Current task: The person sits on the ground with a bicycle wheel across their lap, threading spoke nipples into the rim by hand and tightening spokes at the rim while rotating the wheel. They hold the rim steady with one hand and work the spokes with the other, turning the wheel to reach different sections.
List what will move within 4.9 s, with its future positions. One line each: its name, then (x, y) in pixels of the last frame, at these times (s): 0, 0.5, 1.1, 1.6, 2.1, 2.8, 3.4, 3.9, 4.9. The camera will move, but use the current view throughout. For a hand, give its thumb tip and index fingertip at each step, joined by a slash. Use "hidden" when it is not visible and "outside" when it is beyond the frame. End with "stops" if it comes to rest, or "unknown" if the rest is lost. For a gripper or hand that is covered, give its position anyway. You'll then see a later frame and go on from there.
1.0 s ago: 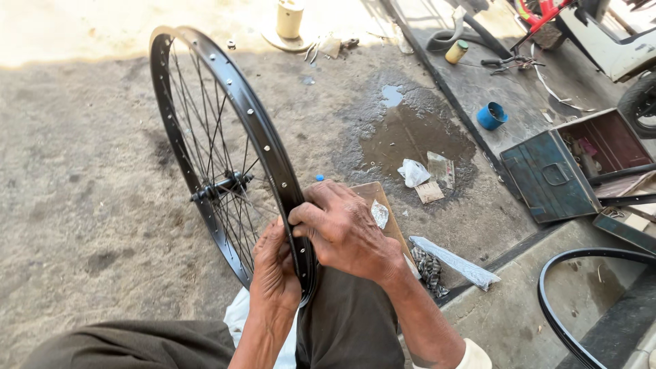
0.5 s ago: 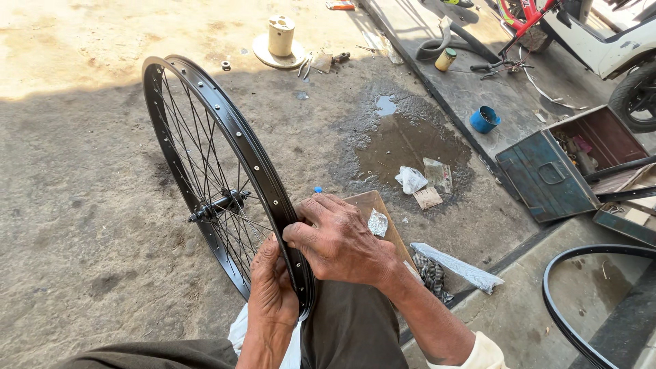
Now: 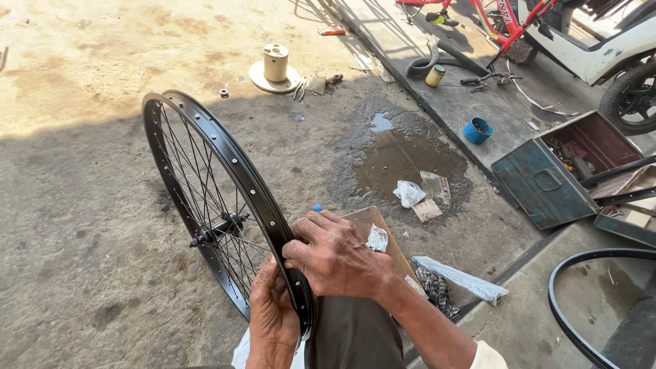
black spoked bicycle wheel: (226, 220) (227, 221) (229, 221) (234, 217) (225, 217) (231, 218) (253, 202) (258, 200) (253, 204)
left hand: (270, 261)/(280, 256) (268, 259)/(277, 251) (264, 256)/(273, 250) (264, 238)/(256, 221) (253, 234)/(248, 217) (266, 219)/(282, 218) (312, 200)/(329, 197) (328, 190)/(349, 203) (298, 205)/(321, 207)
right hand: (290, 267)/(294, 255) (289, 261)/(289, 252) (284, 259)/(284, 251) (277, 238)/(278, 228) (265, 237)/(264, 224) (267, 171)/(260, 152) (259, 103)/(246, 76) (276, 100)/(270, 86) (265, 101)/(276, 109)

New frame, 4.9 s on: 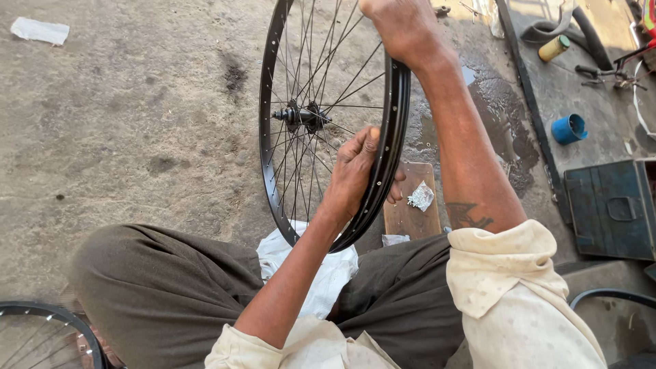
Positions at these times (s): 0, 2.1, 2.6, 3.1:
black spoked bicycle wheel: (322, 115) (401, 119) (381, 113) (359, 107)
left hand: (373, 131)/(391, 143) (483, 179)/(490, 154) (418, 105)/(420, 102) unknown

